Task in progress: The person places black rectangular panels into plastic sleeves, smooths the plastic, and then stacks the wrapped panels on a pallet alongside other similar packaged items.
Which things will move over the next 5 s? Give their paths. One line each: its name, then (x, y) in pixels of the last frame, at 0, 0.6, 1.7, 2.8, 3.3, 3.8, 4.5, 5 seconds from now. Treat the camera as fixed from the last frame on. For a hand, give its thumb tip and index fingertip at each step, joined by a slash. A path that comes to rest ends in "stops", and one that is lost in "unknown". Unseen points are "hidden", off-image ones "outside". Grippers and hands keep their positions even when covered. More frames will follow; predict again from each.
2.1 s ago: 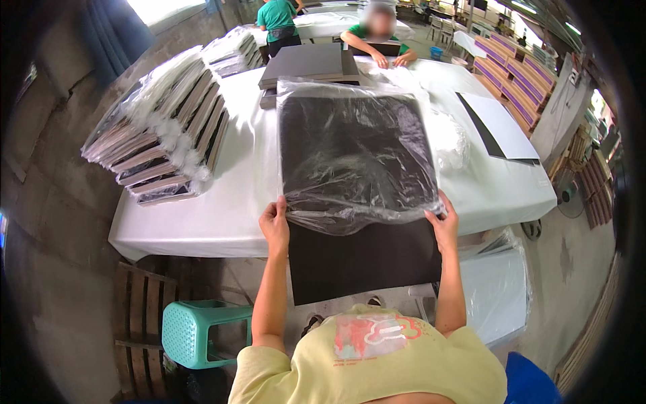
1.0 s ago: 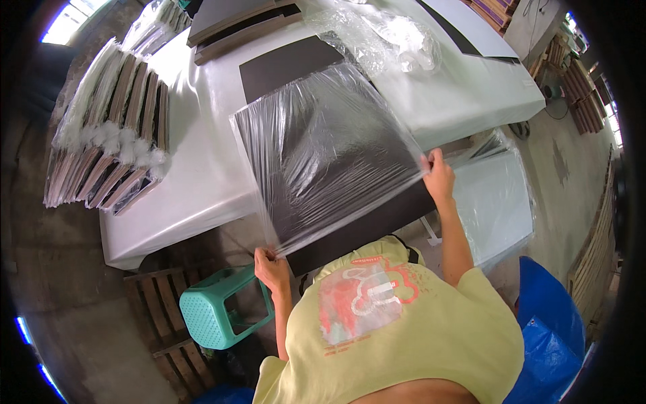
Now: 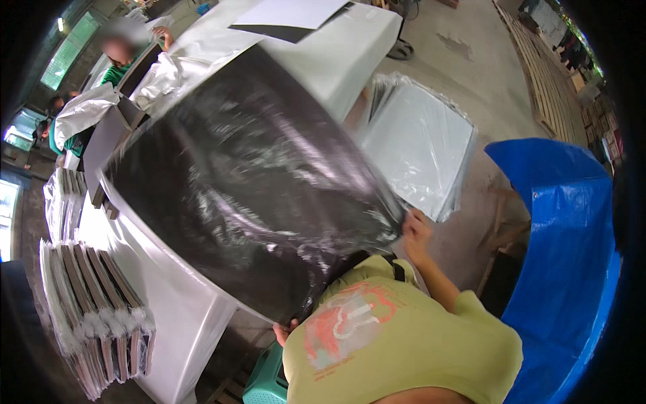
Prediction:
black and white panel: (257, 187) (430, 151) (423, 138) stops
clear plastic sleeve: (257, 187) (430, 151) (423, 138) stops
clear plastic sleeve: hidden hidden (235, 78) (235, 76) (249, 76) (235, 64) (232, 96) (248, 217)
left hand: (287, 322)/(278, 315) (356, 156)/(357, 146) (255, 81)/(253, 86) (266, 92)/(247, 88) (282, 97)/(276, 92) (274, 76)/(268, 64) (131, 144)/(95, 137) (257, 194)/(250, 195)
right hand: (408, 220)/(406, 223) (456, 218)/(455, 217) (302, 111)/(291, 107) (264, 75)/(258, 76) (291, 82)/(284, 75) (276, 42)/(276, 50) (283, 43)/(283, 37) (242, 188)/(221, 166)

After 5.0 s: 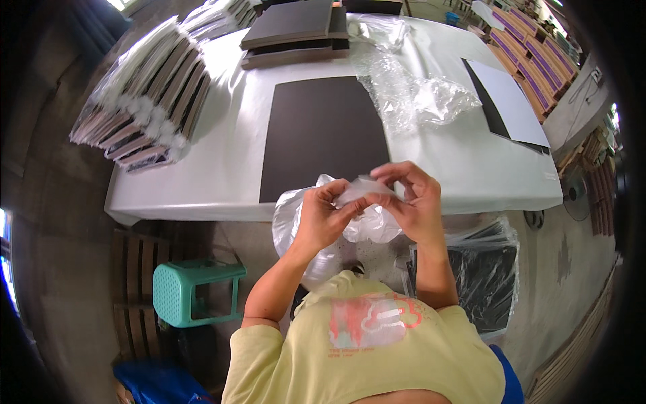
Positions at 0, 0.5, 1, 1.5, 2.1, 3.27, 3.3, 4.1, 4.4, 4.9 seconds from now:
clear plastic sleeve: (348, 212) (258, 249) (313, 283) (259, 283) (280, 272) (326, 253) (356, 261) (290, 246) (352, 258) (334, 249)
clear plastic sleeve: hidden hidden (208, 311) (209, 298) (260, 302) (232, 298) (235, 294) (197, 254) (255, 287) (249, 254)
left hand: (369, 205)/(364, 198) (227, 233)/(238, 225) (135, 311)/(138, 315) (287, 263)/(289, 244) (289, 250)/(289, 242) (230, 253)/(246, 239) (259, 274)/(267, 261) (230, 216)/(242, 210) (257, 261)/(264, 246) (255, 269)/(268, 257)
right hand: (372, 195)/(378, 165) (278, 213)/(280, 179) (424, 246)/(435, 230) (288, 251)/(294, 236) (297, 247)/(300, 233) (427, 243)/(423, 207) (426, 245)/(425, 210) (424, 243)/(407, 225) (457, 237)/(442, 211) (406, 274)/(398, 253)

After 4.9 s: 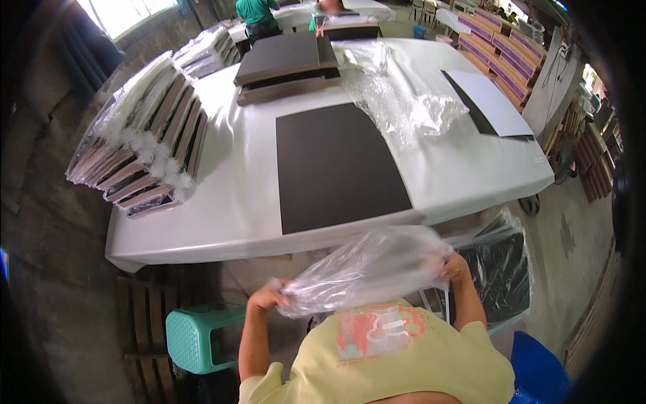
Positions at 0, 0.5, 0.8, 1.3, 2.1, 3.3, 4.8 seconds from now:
black and white panel: (338, 167) (338, 167) (333, 167) (339, 193) (343, 189) (342, 206) (348, 247)
clear plastic sleeve: (363, 268) (351, 215) (343, 226) (345, 260) (356, 251) (333, 150) (349, 247)
clear plastic sleeve: (278, 288) (284, 226) (272, 240) (263, 260) (271, 254) (240, 201) (252, 330)
left hand: (288, 302)/(297, 288) (289, 229)/(282, 222) (277, 240)/(277, 233) (277, 268)/(279, 259) (287, 260)/(288, 256) (255, 197)/(245, 184) (263, 322)/(265, 321)
right hand: (434, 276)/(422, 259) (409, 208)/(412, 194) (416, 215)/(417, 199) (414, 248)/(421, 236) (424, 232)/(427, 229) (424, 195)/(426, 169) (409, 266)/(413, 251)

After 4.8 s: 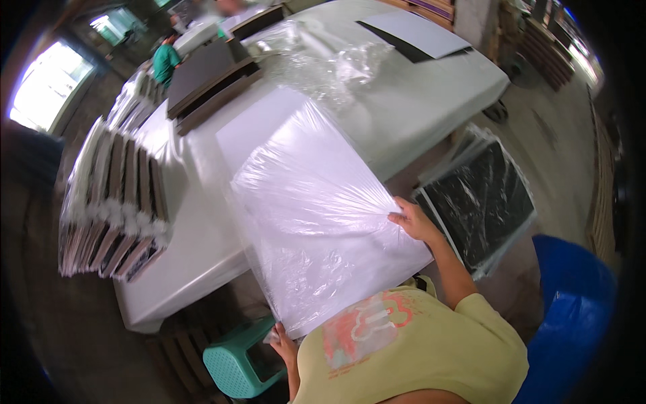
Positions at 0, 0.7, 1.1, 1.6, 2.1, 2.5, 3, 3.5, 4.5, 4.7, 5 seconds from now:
black and white panel: (323, 222) (484, 205) (476, 201) stops
clear plastic sleeve: (323, 222) (484, 205) (476, 201) stops
clear plastic sleeve: (273, 335) (319, 274) (321, 250) (319, 258) (306, 265) (307, 248) (306, 254) (295, 264) (386, 218) (300, 256) (337, 224)
left hand: (278, 324)/(281, 322) (291, 232)/(315, 206) (264, 206)/(304, 177) (325, 233)/(319, 229) (298, 248)/(301, 245) (300, 242)/(288, 231) (298, 240)/(297, 239) (241, 253)/(256, 250) (286, 295)/(283, 269) (202, 281)/(206, 258) (238, 275)/(246, 247)
right hand: (390, 216)/(389, 201) (498, 255)/(501, 254) (469, 206)/(473, 199) (312, 218)/(314, 202) (293, 235)/(287, 209) (297, 229)/(293, 205) (303, 215)/(306, 215) (344, 267)/(334, 264) (480, 126)/(440, 98) (444, 222)/(383, 202) (441, 161)/(429, 159)

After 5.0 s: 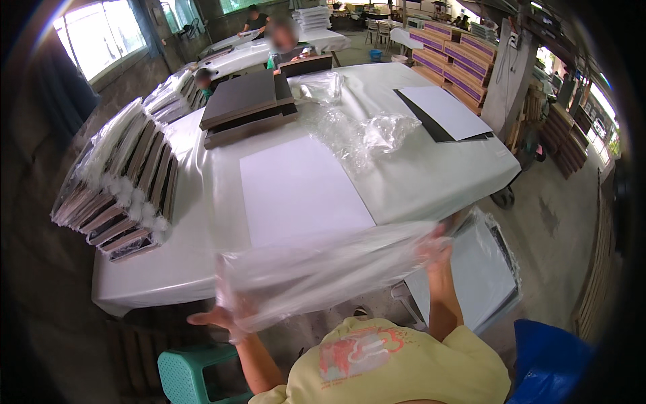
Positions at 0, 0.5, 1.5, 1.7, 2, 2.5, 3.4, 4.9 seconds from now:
black and white panel: (303, 192) (303, 192) (304, 233) (305, 226) (306, 227) (304, 215) (307, 239) (288, 167)
clear plastic sleeve: (328, 275) (318, 268) (322, 294) (320, 280) (322, 277) (324, 277) (327, 301) (269, 122)
left hand: (227, 294)/(238, 273) (258, 290)/(246, 273) (260, 306)/(257, 305) (265, 294)/(261, 286) (261, 298)/(258, 288) (260, 292)/(253, 284) (267, 320)/(265, 318) (164, 191)/(169, 177)
right hand: (433, 237)/(423, 234) (384, 236)/(385, 227) (398, 269)/(396, 258) (388, 252)/(387, 244) (389, 240)/(385, 230) (392, 249)/(392, 236) (397, 280)/(397, 267) (449, 130)/(440, 119)

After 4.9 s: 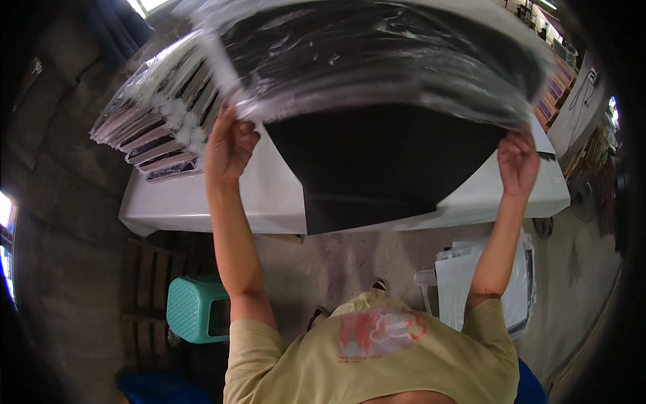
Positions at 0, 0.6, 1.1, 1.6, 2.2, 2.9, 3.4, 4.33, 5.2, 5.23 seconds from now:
black and white panel: (373, 116) (380, 140) (370, 225) (368, 229) (415, 215) (482, 293) (506, 256) stops
clear plastic sleeve: (378, 61) (379, 80) (363, 189) (368, 229) (415, 215) (482, 293) (506, 256) stops
left hand: (229, 112)/(237, 99) (326, 151)/(303, 120) (286, 231)/(287, 229) (282, 293)/(281, 290) (306, 295)/(301, 288) (444, 215)/(446, 212) (449, 125)/(446, 115) (456, 125)/(454, 128) (469, 137)/(465, 121) (468, 137)/(465, 121)
right hand: (532, 137)/(527, 122) (440, 123)/(466, 98) (445, 218)/(452, 227) (446, 297)/(450, 295) (439, 283)/(443, 274) (455, 353)/(459, 358) (468, 221)/(468, 216) (461, 127)/(461, 123) (481, 119)/(480, 117) (484, 119)/(482, 117)

